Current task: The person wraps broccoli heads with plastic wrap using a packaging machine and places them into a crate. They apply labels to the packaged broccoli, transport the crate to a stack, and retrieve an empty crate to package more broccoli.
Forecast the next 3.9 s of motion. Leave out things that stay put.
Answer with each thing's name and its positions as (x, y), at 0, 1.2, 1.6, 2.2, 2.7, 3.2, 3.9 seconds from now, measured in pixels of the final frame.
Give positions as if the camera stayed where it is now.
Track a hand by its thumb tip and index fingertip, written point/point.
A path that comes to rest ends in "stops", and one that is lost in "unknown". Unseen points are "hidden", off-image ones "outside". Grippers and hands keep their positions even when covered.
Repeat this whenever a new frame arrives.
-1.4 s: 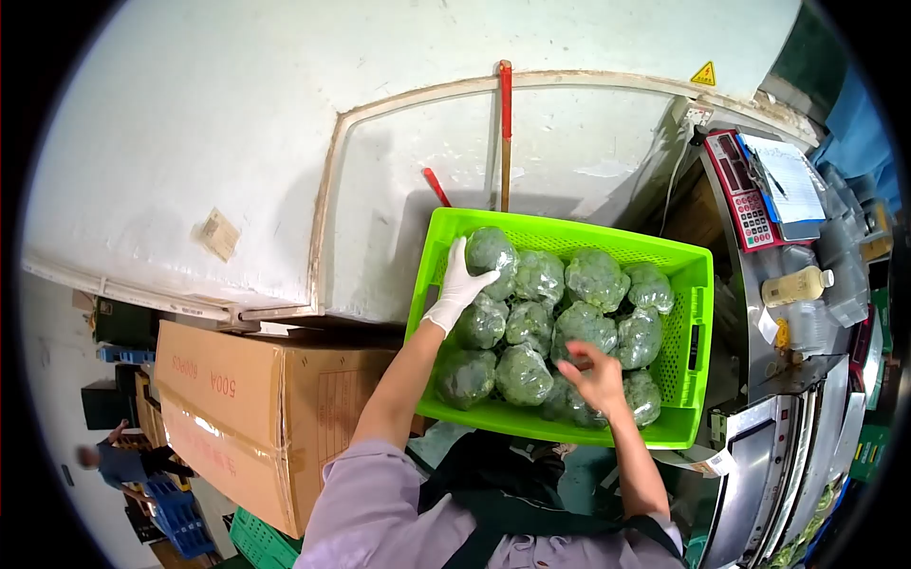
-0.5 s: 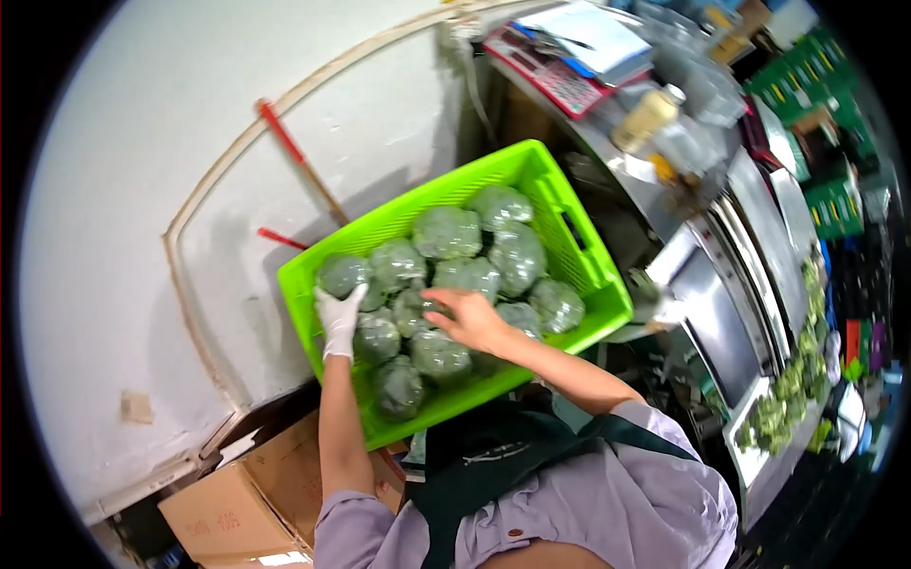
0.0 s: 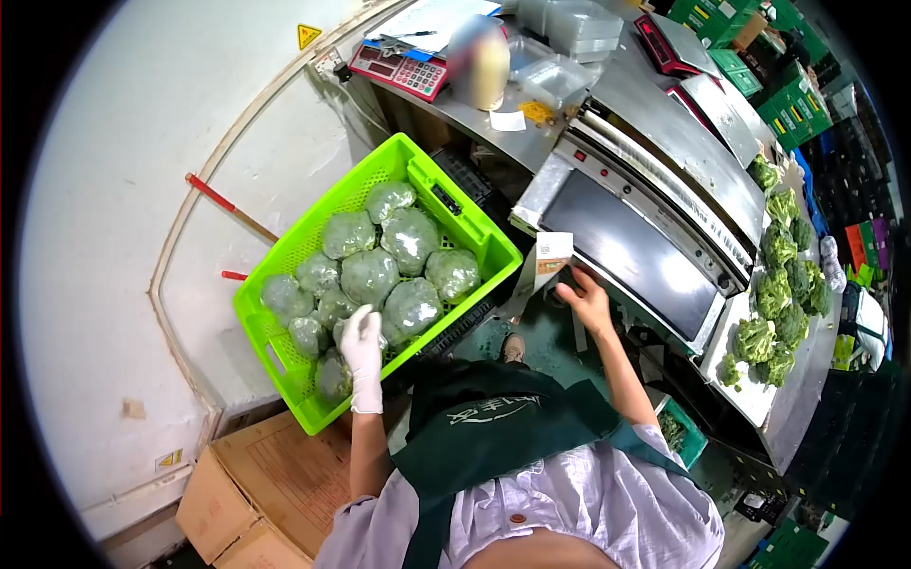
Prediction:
strip of sticker labels: (548, 262) (480, 332) (395, 293) (291, 354) (294, 326) (371, 349) (333, 376)
white and orange sticker label: hidden hidden (403, 256) (392, 193) (377, 200) stops
left hand: (374, 316)/(368, 308) (465, 333)/(458, 322) (411, 345)/(413, 332) (300, 365)/(308, 362) (302, 338)/(305, 331) (343, 352)/(305, 329) (337, 357)/(336, 378)
right hand: (559, 288)/(575, 269) (504, 343)/(495, 320) (378, 244)/(391, 242) (369, 181)/(383, 163) (343, 217)/(353, 193) (382, 350)/(381, 345) (338, 360)/(356, 359)

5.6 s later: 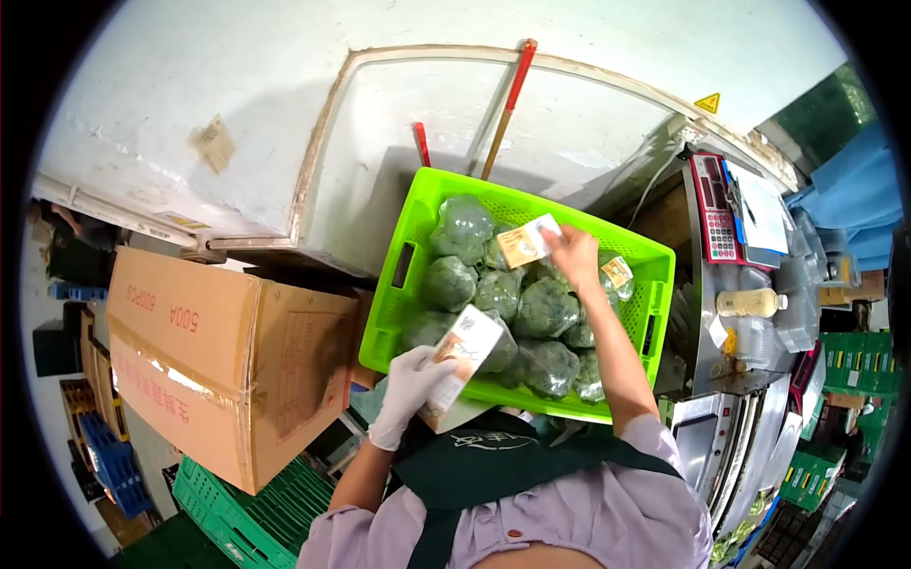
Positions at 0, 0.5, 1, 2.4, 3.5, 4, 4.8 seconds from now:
strip of sticker labels: (461, 356) (436, 340) (472, 344) (399, 332) (509, 321) (512, 320) (550, 382)
left hand: (453, 365)/(448, 359) (428, 347)/(425, 347) (459, 359)/(455, 347) (393, 343)/(389, 354) (519, 264)/(528, 252) (521, 260)/(533, 237) (546, 398)/(548, 354)
right hand: (542, 230)/(550, 239) (510, 223)/(532, 216) (505, 286)/(495, 277) (449, 229)/(453, 205) (547, 256)/(553, 231) (555, 260)/(562, 239) (555, 384)/(564, 370)

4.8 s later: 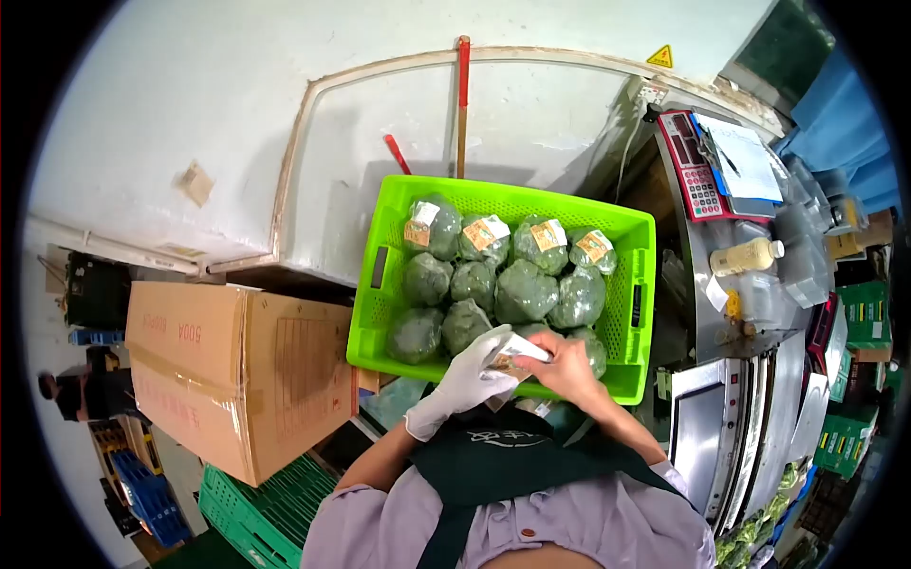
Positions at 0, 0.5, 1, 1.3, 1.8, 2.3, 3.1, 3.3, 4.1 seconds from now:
strip of sticker labels: (512, 358) (543, 427) (491, 389) (474, 381) (491, 382) (517, 393) (435, 376) (434, 371) (481, 400)
white and orange sticker label: hidden (547, 426) (604, 314) (594, 303) stops
left hand: (510, 375)/(507, 330) (542, 407)/(543, 402) (486, 397)/(482, 389) (470, 388)/(463, 381) (485, 389)/(479, 380) (507, 402)/(505, 388) (438, 384)/(432, 373) (436, 379)/(431, 370) (478, 400)/(477, 370)
right hand: (517, 359)/(526, 345) (558, 420)/(568, 410) (615, 309)/(622, 312) (597, 302)/(616, 298) (579, 325)/(601, 290) (564, 364)/(556, 345) (525, 298)/(550, 290) (528, 288)/(557, 274) (490, 396)/(497, 398)

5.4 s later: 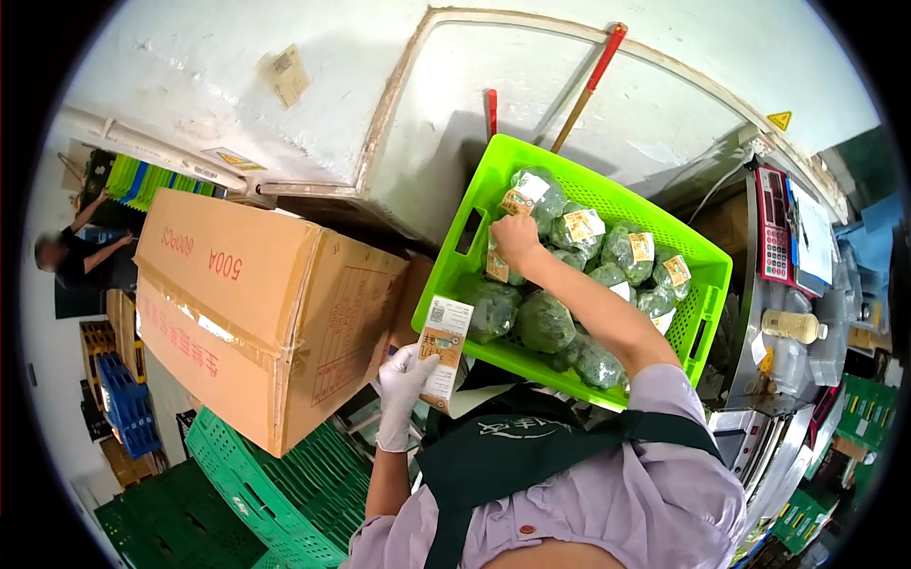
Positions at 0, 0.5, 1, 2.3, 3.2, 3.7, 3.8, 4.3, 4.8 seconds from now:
strip of sticker labels: (441, 349) (457, 341) (520, 370) (532, 374) (533, 377) (547, 347) stops
white and orange sticker label: hidden hidden (524, 364) (595, 273) (570, 275) (567, 266) (566, 265) stops
left hand: (435, 357)/(431, 346) (449, 353)/(445, 340) (512, 357)/(504, 350) (546, 356)/(558, 315) (548, 355)/(559, 316) (558, 289)/(575, 272) (555, 283)/(570, 267) (572, 285)/(583, 275) (570, 286)/(579, 263)
right hand: (504, 239)/(504, 238) (492, 270)/(497, 240) (540, 365)/(553, 363) (604, 278)/(607, 285) (576, 295)/(603, 271) (590, 292)/(605, 276) (591, 292)/(606, 275) unknown

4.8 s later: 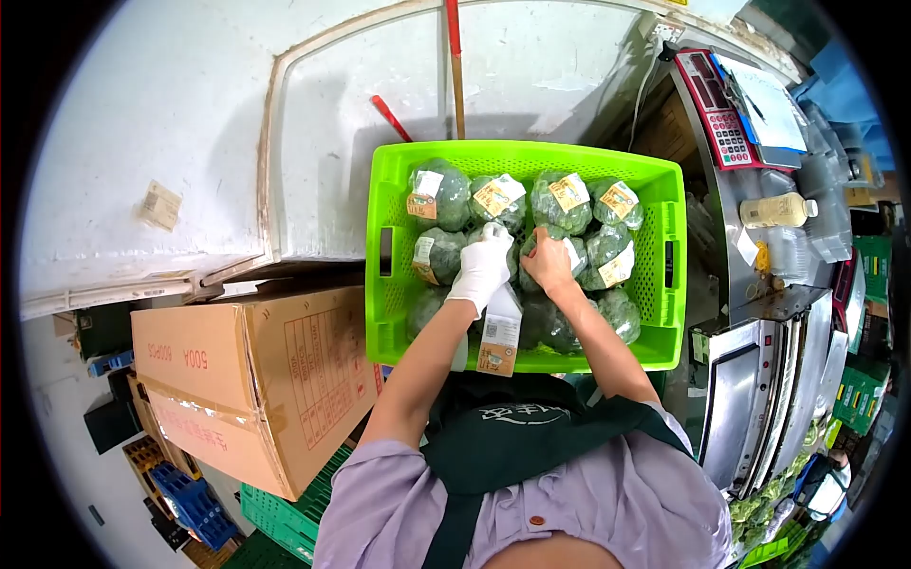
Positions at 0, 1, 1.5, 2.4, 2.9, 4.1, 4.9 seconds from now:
strip of sticker labels: (500, 331) (429, 389) (448, 399) (519, 376) (615, 432) (558, 413) (590, 428)
white and orange sticker label: hidden hidden hidden hidden (615, 425) (621, 335) (624, 324)
left hand: (501, 260)/(503, 234) (426, 371)/(436, 343) (443, 385)/(457, 360) (451, 338)/(450, 314) (607, 429)/(612, 417) (559, 432)/(554, 412) (590, 428)/(589, 407)
right hand: (527, 258)/(535, 234) (469, 260)/(472, 232) (482, 254)/(481, 229) (545, 409)/(535, 396) (622, 446)/(627, 428) (613, 316)/(641, 280) (607, 421)/(608, 410)

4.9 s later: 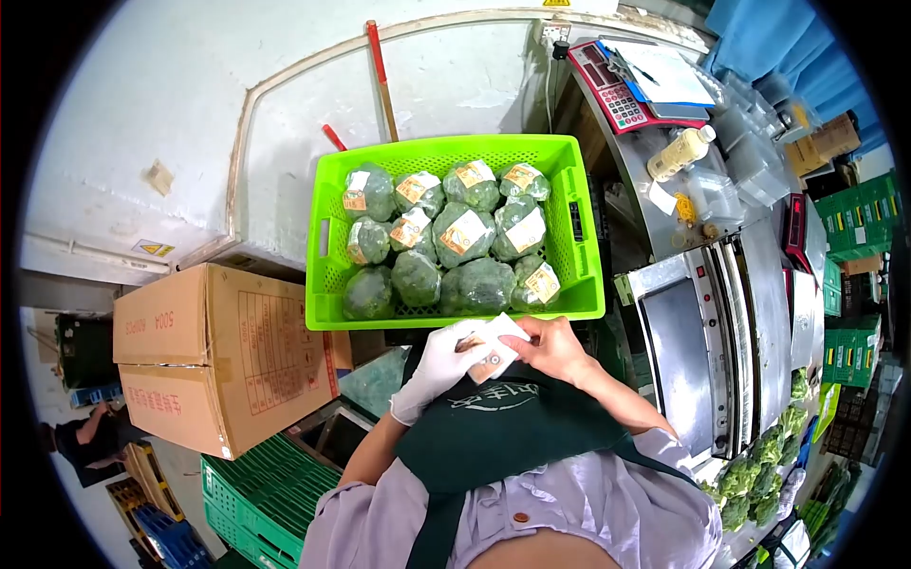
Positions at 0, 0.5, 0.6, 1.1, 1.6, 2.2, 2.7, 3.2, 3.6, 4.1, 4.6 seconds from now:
strip of sticker labels: (491, 350) (384, 314) (381, 316) (403, 321) (440, 335) (369, 351) (349, 359) (360, 348) (376, 354) (373, 361) (372, 348)
white and orange sticker label: (494, 346) (484, 271) (473, 283) (468, 291) (476, 286) stops
white and orange sticker label: hidden hidden hidden hidden (443, 327) (399, 258) (392, 293) (402, 279) stops
white and orange sticker label: hidden hidden hidden hidden hidden hidden hidden hidden (349, 349) (345, 291) (342, 298)
left hand: (490, 349)/(487, 330) (384, 337)/(382, 331) (381, 339)/(378, 333) (400, 339)/(397, 333) (439, 359)/(428, 318) (368, 354)/(364, 347) (347, 360)/(346, 356) (354, 351)/(353, 344) (379, 348)/(371, 342) (374, 372)/(372, 361) (373, 361)/(372, 350)
right hand: (505, 339)/(508, 332) (489, 268)/(504, 256) (472, 283)/(490, 267) (465, 298)/(472, 263) (454, 317)/(461, 316) (399, 252)/(414, 236) (383, 286)/(371, 255) (363, 292)/(370, 290) (379, 325)/(383, 326) (355, 291)/(362, 266) (348, 310)/(344, 284)

